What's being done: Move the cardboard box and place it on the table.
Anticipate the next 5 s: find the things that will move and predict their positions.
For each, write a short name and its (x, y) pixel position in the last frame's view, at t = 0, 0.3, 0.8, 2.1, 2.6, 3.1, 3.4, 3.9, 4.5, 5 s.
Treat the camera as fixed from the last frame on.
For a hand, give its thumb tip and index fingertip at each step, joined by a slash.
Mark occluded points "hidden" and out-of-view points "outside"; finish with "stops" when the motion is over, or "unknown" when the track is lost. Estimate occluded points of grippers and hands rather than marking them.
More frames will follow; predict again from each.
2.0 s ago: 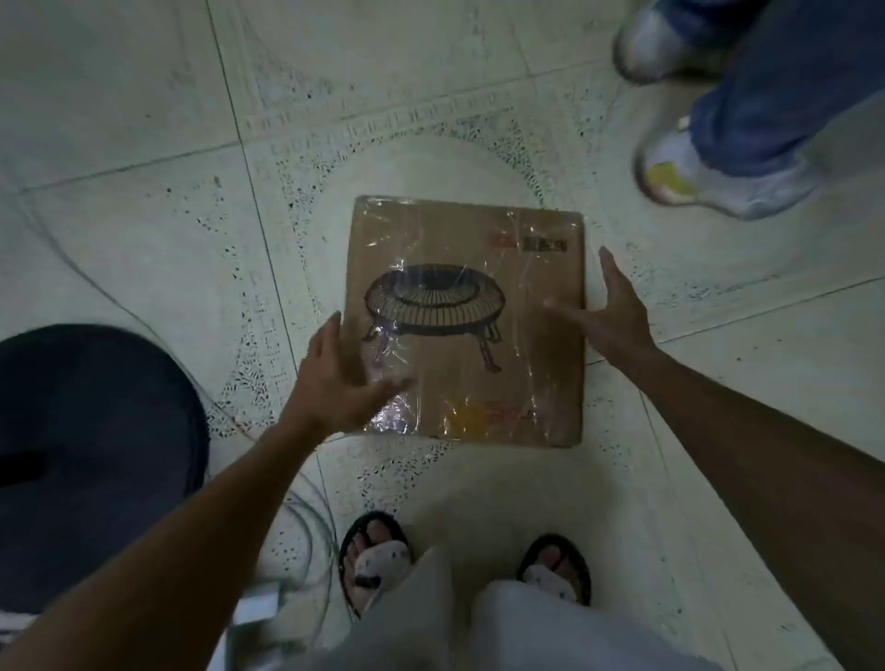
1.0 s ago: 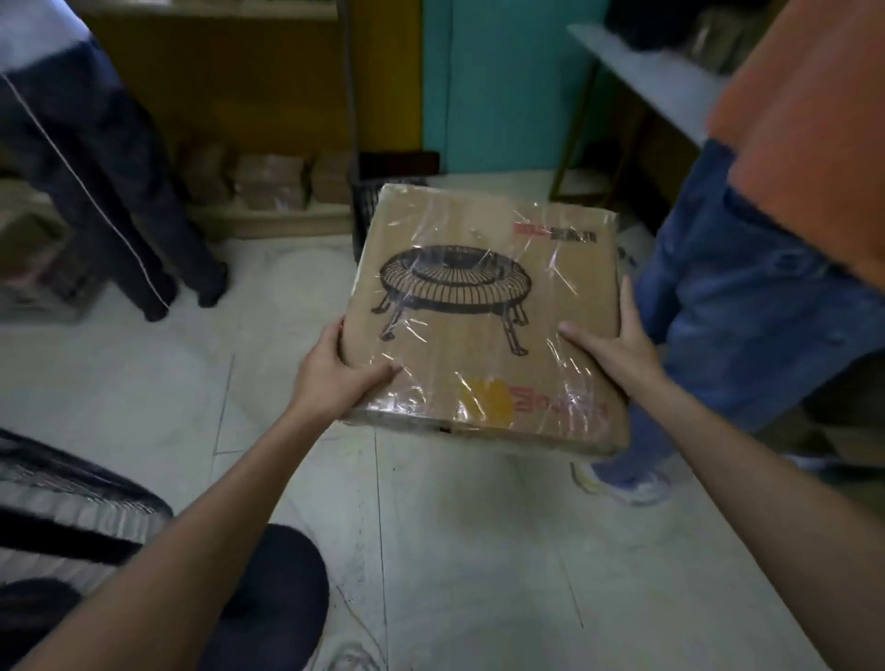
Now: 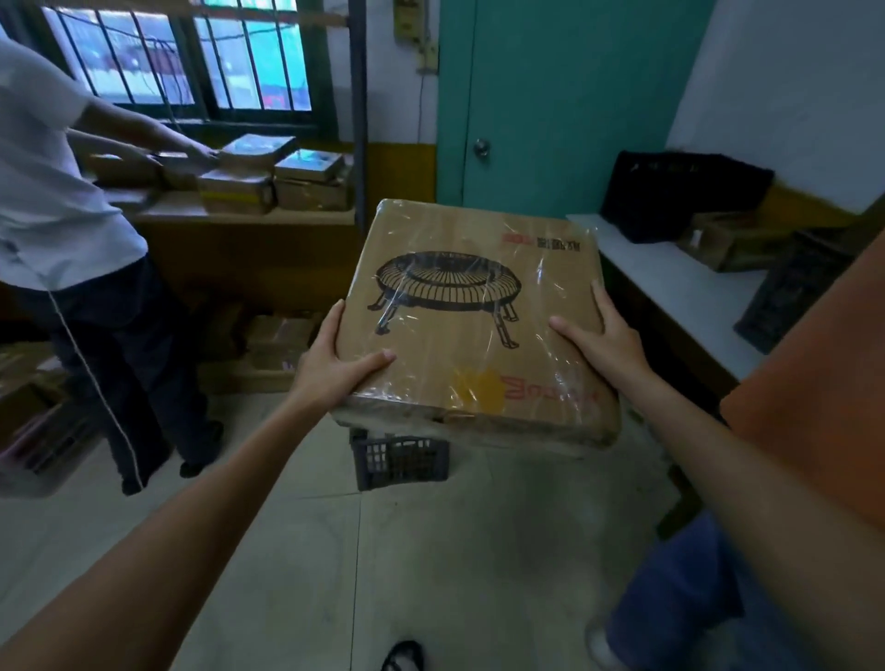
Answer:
flat cardboard box with grill picture: (480, 321) (482, 243) (550, 212) (629, 145) (676, 119) (749, 133) (762, 166) (758, 200) (768, 213) (774, 228)
left hand: (391, 350)/(341, 295) (412, 251)/(383, 212) (494, 199)/(480, 184) (589, 143)/(583, 130) (636, 120)/(633, 106) (711, 131)/(716, 117) (727, 161)/(738, 150) (727, 188)/(735, 185) (726, 198)/(731, 207) (715, 201)/(736, 184)
right hand: (550, 312)/(598, 273) (540, 243)/(583, 220) (599, 206)/(632, 195) (664, 146)/(694, 140) (715, 123)/(749, 114) (791, 138)/(837, 133) (802, 172)/(849, 171) (798, 203)/(842, 209) (800, 219)/(846, 223) (802, 223)/(847, 227)

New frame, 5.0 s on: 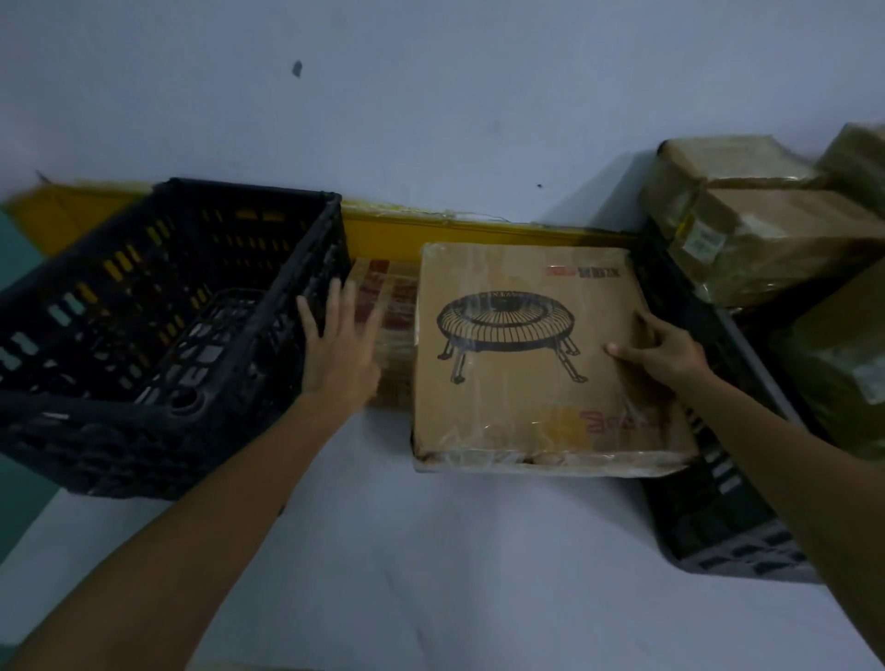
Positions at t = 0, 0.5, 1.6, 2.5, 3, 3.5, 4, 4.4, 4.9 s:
flat cardboard box with grill picture: (539, 357) (539, 357) (533, 361) (536, 408) (540, 381) (541, 359) stops
black plastic crate: (173, 339) (166, 347) (166, 346) (166, 346) (166, 346) (166, 346) (152, 354) (140, 352) (54, 358)
cardboard box with red printed tape: (384, 329) (384, 329) (384, 329) (368, 336) (380, 332) stops
left hand: (380, 358)/(378, 298) (275, 348)/(281, 275) (360, 362)/(346, 310) (389, 410)/(367, 358) (459, 442)/(424, 357) (446, 385)/(415, 336) (217, 352)/(209, 296) (173, 397)/(169, 323) (181, 348)/(187, 278)
right hand: (604, 344)/(640, 309) (593, 342)/(630, 305) (592, 350)/(636, 313) (582, 432)/(610, 394) (607, 393)/(613, 376) (563, 349)/(580, 321) (262, 266)/(293, 218) (209, 294)/(263, 247) (217, 277)/(265, 230)

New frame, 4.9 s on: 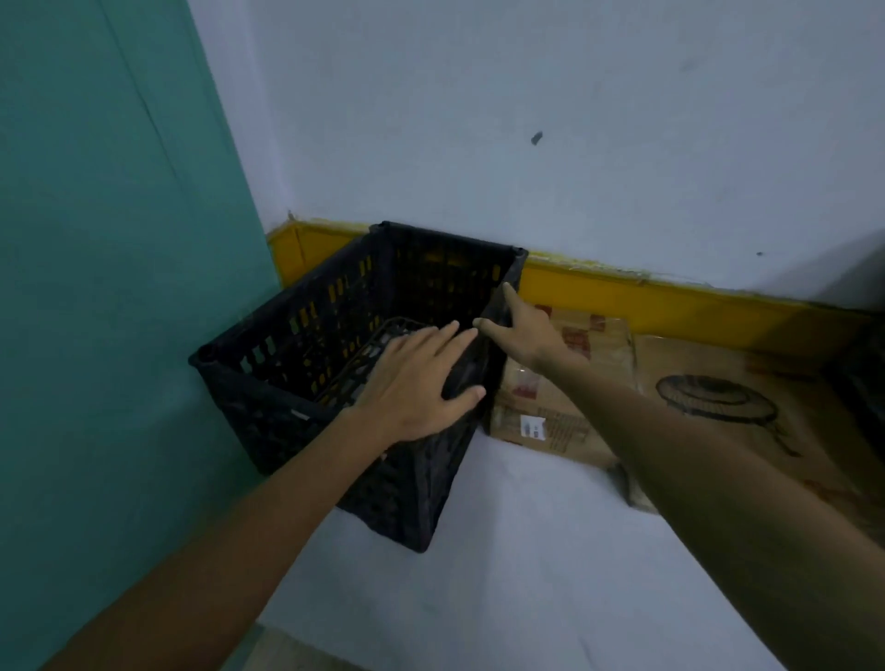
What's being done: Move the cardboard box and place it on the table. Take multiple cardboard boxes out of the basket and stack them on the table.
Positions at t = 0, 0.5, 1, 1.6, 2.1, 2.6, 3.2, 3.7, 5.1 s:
large plain cardboard box with loose top seam: outside outside outside outside outside outside (711, 229) (639, 286) (609, 307)
small cardboard box with yellow stripe: outside outside outside outside outside outside outside outside (727, 376)
left hand: (483, 384)/(476, 319) (875, 360)/outside outside outside outside outside (701, 212)/(656, 151) (661, 287)/(605, 248) (672, 355)/(700, 326)
right hand: (474, 318)/(508, 278) outside outside outside unknown

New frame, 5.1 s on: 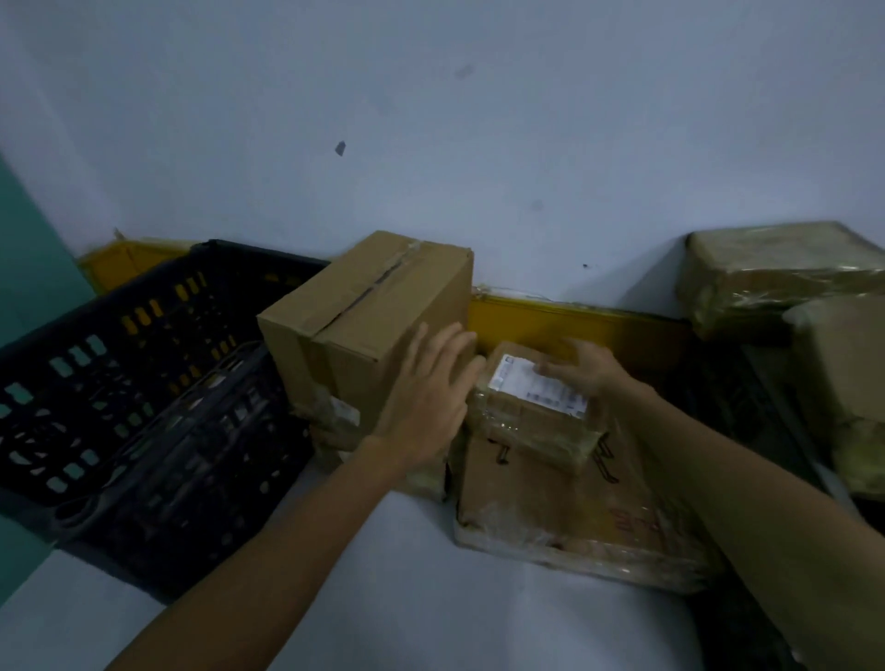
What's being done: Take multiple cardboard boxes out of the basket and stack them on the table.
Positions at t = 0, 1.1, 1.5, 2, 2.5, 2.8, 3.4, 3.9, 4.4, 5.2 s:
small cardboard box with yellow stripe: (539, 401) (480, 211) (413, 236) (416, 225) (388, 219) stops
shallow cardboard box with plain top: (843, 380) (843, 380) (843, 380) (843, 380) (843, 380) (843, 380) outside (648, 243) (547, 388) (550, 368)
left hand: (449, 388)/(473, 355) (417, 220)/(399, 234) (380, 309)/(344, 268) (381, 306)/(350, 283) (519, 271)/(512, 229) (778, 338)/(750, 279) outside/(882, 295) (628, 293)/(553, 190) (511, 412)/(501, 365) (580, 338)/(553, 291)
right hand: (529, 366)/(556, 342) (505, 228)/(532, 178) (419, 270)/(466, 209) (413, 253)/(463, 196) (556, 226)/(599, 152) (857, 255)/(884, 192) outside (721, 194)/(745, 170) (577, 376)/(606, 357) (631, 268)/(652, 241)

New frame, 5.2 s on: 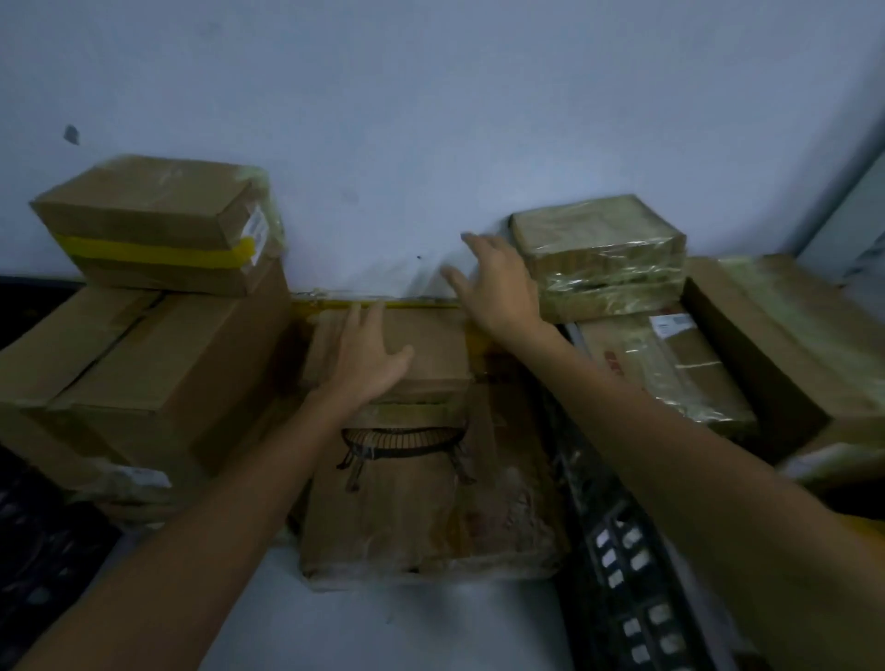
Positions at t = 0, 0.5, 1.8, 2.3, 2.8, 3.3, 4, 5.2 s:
small box wrapped in glossy tape: (599, 257) (607, 258) (362, 305) (346, 310) stops
tall cardboard box with wide pale tape: (788, 360) (788, 360) (788, 360) (788, 360) (788, 360) (816, 369) outside outside
left hand: (410, 342)/(379, 292) (607, 303)/(563, 239) (343, 380)/(326, 312) (363, 354)/(362, 300) (742, 397)/(725, 331) outside/(816, 326) outside/(884, 163) outside
right hand: (446, 260)/(467, 227) (690, 215)/(705, 181) (362, 324)/(408, 274) (430, 292)/(470, 240) (803, 307)/(845, 255) outside outside unknown

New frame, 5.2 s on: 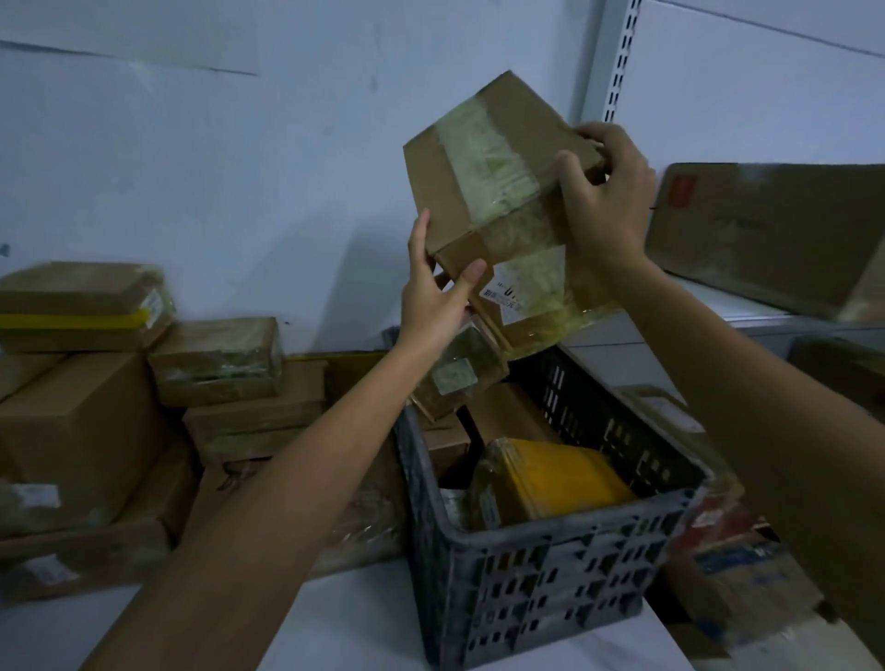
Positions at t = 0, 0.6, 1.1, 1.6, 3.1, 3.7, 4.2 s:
tall cardboard box with wide pale tape: (512, 214) (409, 241) outside (23, 616) outside stops
small taped box with red lettering and white labels: (456, 367) (456, 367) (456, 367) (456, 367) (456, 367) (502, 391) (426, 288)
left hand: (481, 262)/(424, 210) (373, 253)/(307, 197) outside (73, 636)/outside (282, 410)/(275, 370) (505, 373)/(471, 336) (422, 306)/(381, 282)
right hand: (568, 155)/(569, 136) (476, 167)/(481, 155) (110, 170)/(100, 157) (127, 434)/(103, 421) (290, 357)/(287, 325) (538, 361)/(531, 382) (450, 294)/(470, 273)

